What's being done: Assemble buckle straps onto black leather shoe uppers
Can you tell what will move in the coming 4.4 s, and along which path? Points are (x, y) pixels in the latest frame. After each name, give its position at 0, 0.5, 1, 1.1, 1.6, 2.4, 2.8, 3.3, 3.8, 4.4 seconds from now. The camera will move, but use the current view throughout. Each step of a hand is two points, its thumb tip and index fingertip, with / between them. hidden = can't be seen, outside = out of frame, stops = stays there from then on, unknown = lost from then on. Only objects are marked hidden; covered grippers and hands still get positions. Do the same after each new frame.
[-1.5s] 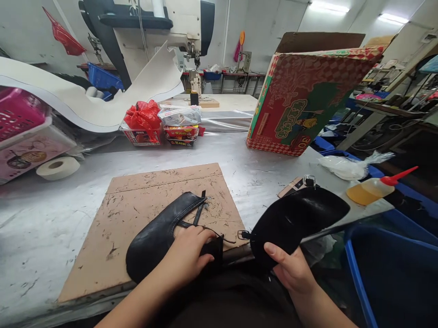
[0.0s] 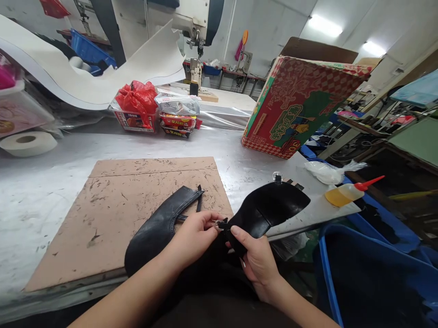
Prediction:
black leather shoe upper with straps: (159, 228) (157, 230) (158, 229) (158, 228) (156, 229) (156, 220) (157, 219) (154, 218) (173, 188) (179, 195)
black leather heel piece with buckles: (266, 208) (267, 208) (266, 205) (266, 204) (253, 204) (244, 199) (247, 195) (244, 199) (197, 259) (195, 255)
left hand: (226, 228)/(228, 224) (225, 230)/(231, 229) (222, 237)/(233, 234) (221, 237)/(231, 233) (226, 220)/(223, 230) (223, 212)/(218, 215) (224, 208)/(215, 209) (224, 212)/(219, 217) (167, 239)/(188, 236) (179, 244)/(193, 250)
right hand: (232, 226)/(234, 222) (229, 224)/(233, 220) (226, 222)/(231, 222) (227, 222)/(231, 222) (226, 230)/(227, 215) (226, 228)/(224, 215) (223, 227)/(226, 211) (214, 238)/(216, 222) (227, 214)/(217, 217) (199, 224)/(193, 228)

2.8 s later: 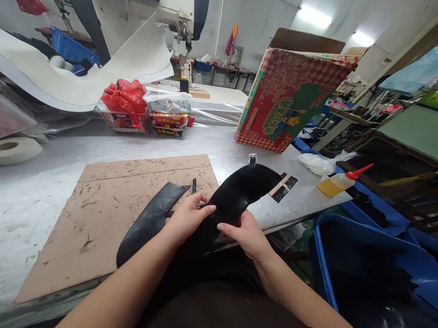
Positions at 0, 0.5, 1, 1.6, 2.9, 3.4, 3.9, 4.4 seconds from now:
black leather shoe upper with straps: (149, 221) (146, 221) (165, 189) (171, 195) (171, 203) (171, 202) (158, 199) (142, 203)
black leather heel piece with buckles: (240, 191) (237, 195) (192, 258) (188, 255) (179, 269) (179, 269) (176, 245) (158, 281)
left hand: (218, 206)/(209, 207) (217, 210)/(213, 215) (161, 241)/(182, 236) (171, 245)/(186, 250) (172, 250)/(176, 248) (173, 250)/(182, 252) (165, 236)/(170, 247) (155, 261)/(159, 258)
right hand: (217, 225)/(220, 209) (208, 236)/(210, 220) (221, 212)/(211, 215) (193, 224)/(186, 228) (185, 236)/(179, 245) (185, 237)/(179, 246) (184, 242)/(190, 237) (170, 260)/(177, 262)

